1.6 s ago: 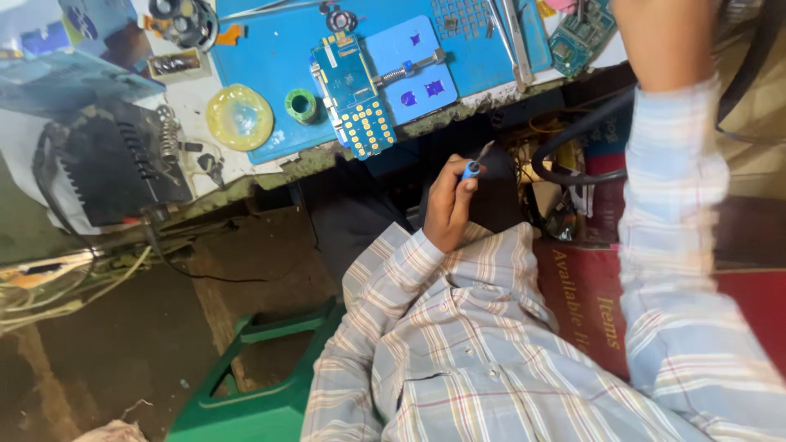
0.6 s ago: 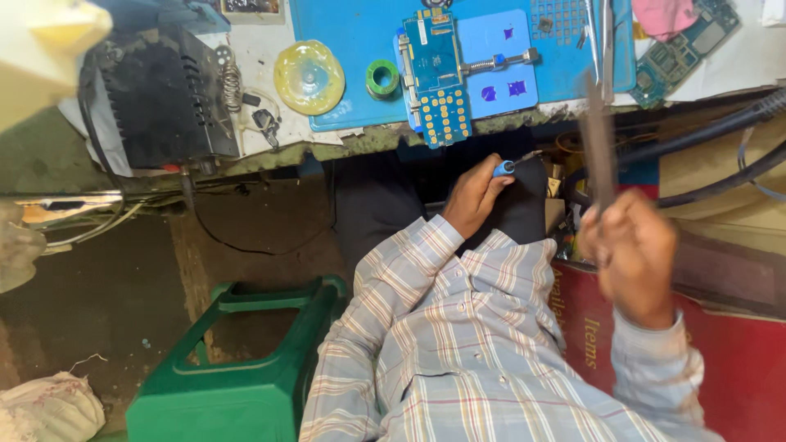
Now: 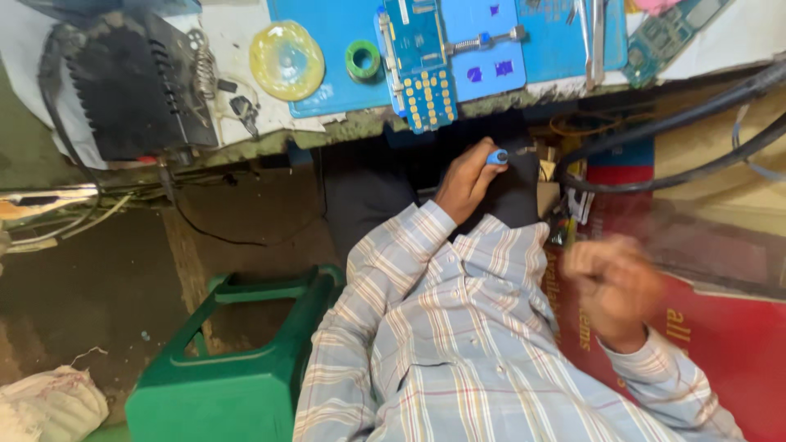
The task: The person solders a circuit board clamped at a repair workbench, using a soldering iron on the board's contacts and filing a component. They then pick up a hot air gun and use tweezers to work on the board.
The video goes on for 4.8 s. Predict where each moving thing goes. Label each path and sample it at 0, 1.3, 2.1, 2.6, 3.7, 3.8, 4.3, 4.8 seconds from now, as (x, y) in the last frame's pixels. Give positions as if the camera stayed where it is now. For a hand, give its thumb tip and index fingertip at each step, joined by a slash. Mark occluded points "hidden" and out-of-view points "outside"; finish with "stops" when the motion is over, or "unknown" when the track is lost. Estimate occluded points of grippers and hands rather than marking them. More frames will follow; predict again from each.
blue-handled soldering iron: (497, 157) (505, 157) (511, 156) (516, 163) (502, 157) (501, 159) (482, 149) (504, 151)
flat metal file: hidden hidden (640, 203) (573, 191) (557, 142) (551, 143) (524, 125) (588, 119)
left hand: (503, 165)/(496, 162) (508, 166)/(502, 163) (515, 162)/(508, 159) (518, 171)/(514, 168) (504, 170)/(508, 166) (503, 172)/(506, 168) (486, 162)/(488, 158) (504, 163)/(507, 162)
right hand: (622, 260)/(593, 273) (628, 261)/(601, 281) (618, 249)/(593, 274) (606, 259)/(592, 282) (561, 190)/(548, 210) (556, 190)/(544, 210) (548, 174)/(538, 204) (579, 176)/(554, 196)

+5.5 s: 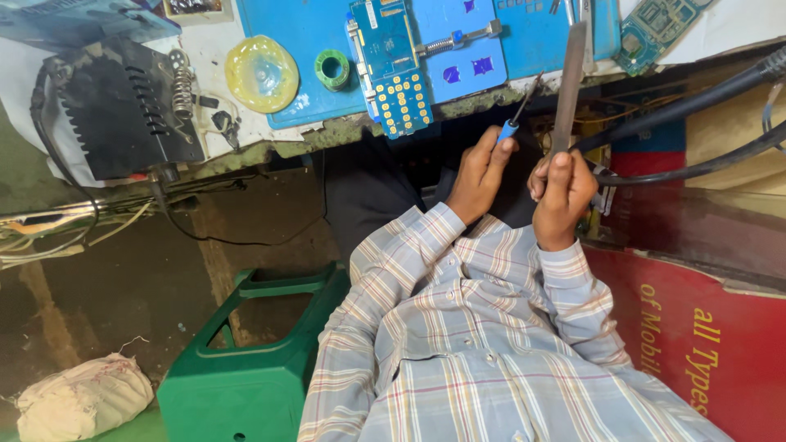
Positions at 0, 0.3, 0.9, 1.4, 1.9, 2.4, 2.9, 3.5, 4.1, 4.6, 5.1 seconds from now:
flat metal file: (567, 96) (547, 96) (559, 81) (580, 63) (590, 53) (575, 32) (561, 30) (566, 45) (578, 17) (569, 60) (572, 58)
left hand: (508, 142)/(511, 147) (505, 138)/(509, 146) (507, 138)/(509, 144) (510, 140)/(509, 146) (512, 138)/(511, 144) (508, 135)/(521, 137) (508, 134)/(508, 127) stops
right hand: (562, 156)/(547, 177) (554, 147)/(542, 176) (567, 140)/(554, 172) (580, 125)/(569, 158) (587, 115)/(568, 150) (583, 102)/(564, 139) (574, 100)/(560, 137) (575, 114)/(558, 147) (592, 90)/(575, 128) (575, 125)/(559, 155) (579, 121)/(565, 153)

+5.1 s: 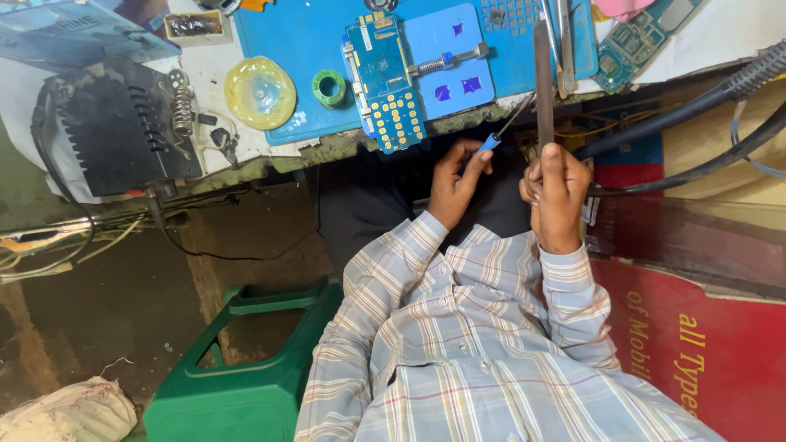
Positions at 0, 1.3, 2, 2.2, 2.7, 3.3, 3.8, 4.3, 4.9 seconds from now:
blue-handled soldering iron: (489, 145) (497, 143) (507, 147) (506, 146) (502, 150) (493, 155) (497, 155) (503, 156) (505, 158)
flat metal file: (544, 88) (651, 173) (565, 175) (692, 236) (556, 180) (527, 190) (673, 279) (616, 202) (632, 198)
left hand: (488, 156)/(488, 155) (495, 155)/(495, 141) (502, 155)/(502, 143) (503, 156)/(503, 144) (500, 159)/(500, 148) (491, 162)/(492, 153) (494, 165)/(495, 157) (497, 163)/(500, 154) (500, 164)/(501, 156)
right hand: (554, 145)/(542, 175) (619, 230)/(596, 252) (604, 253)/(588, 269) (621, 267)/(594, 276) (583, 249)/(568, 270) (556, 262)/(547, 281) (586, 282)/(573, 287) (595, 262)/(580, 277) (602, 254)/(590, 274)

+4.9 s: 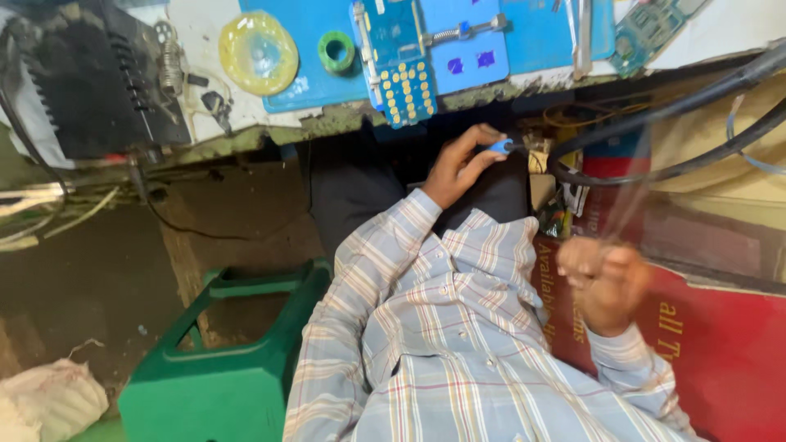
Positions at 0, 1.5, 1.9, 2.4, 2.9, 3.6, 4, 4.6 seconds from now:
blue-handled soldering iron: (501, 147) (516, 150) (500, 196) (559, 124) (560, 120) (536, 125) (565, 117) (547, 123)
flat metal file: (632, 190) (603, 23) stops
left hand: (496, 154)/(498, 145) (511, 170)/(514, 149) (503, 213)/(509, 189) (404, 152)/(381, 134) (413, 140)/(393, 121) (413, 137)/(393, 119) stops
right hand: (595, 246)/(582, 266) (532, 214)/(493, 228) (542, 213)/(531, 190) (565, 132)/(589, 109) (555, 122)/(586, 106) (515, 132)/(544, 109) (549, 114)/(582, 99) (533, 123)/(566, 104)

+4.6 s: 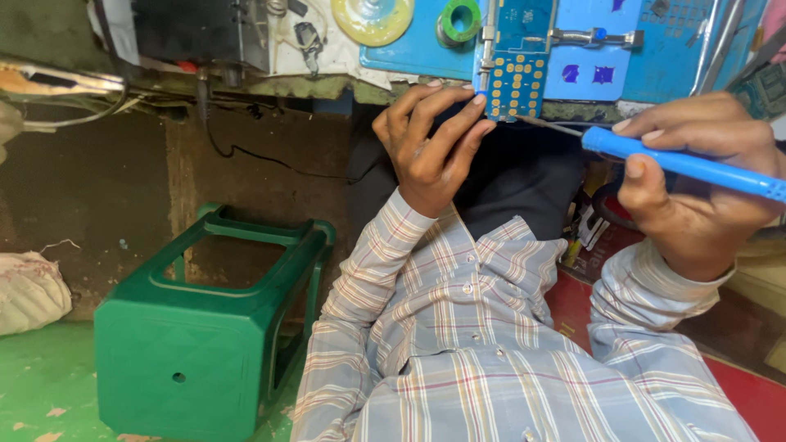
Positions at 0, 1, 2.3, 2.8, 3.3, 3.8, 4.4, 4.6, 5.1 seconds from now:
blue-handled soldering iron: (645, 152) outside outside outside outside outside outside outside outside
left hand: (491, 122)/(480, 97) (491, 114)/(497, 86) stops
right hand: (632, 148)/(672, 138) (478, 2)/outside outside outside outside outside outside outside outside

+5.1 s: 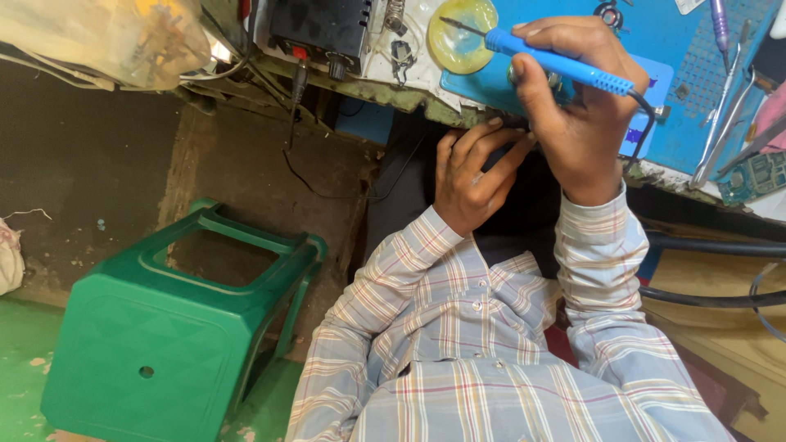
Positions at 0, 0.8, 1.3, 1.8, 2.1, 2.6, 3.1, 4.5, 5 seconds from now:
blue-handled soldering iron: (538, 56) (535, 57) (535, 65) (692, 206) (652, 241) (636, 233) (635, 229) (657, 209) (668, 178)
left hand: (510, 160)/(528, 137) (510, 160)/(528, 138) (509, 159)/(528, 136) (499, 159)/(519, 136) (498, 160)/(502, 136) (503, 159)/(503, 131) (505, 156)/(507, 132) stops
right hand: (522, 59)/(535, 46) (519, 56)/(531, 45) (521, 66)/(535, 54) (700, 212)/(718, 200) (656, 247)/(673, 236) (634, 235)/(652, 227) (633, 227)/(648, 224) (647, 189)/(659, 199) (634, 172)/(652, 166)

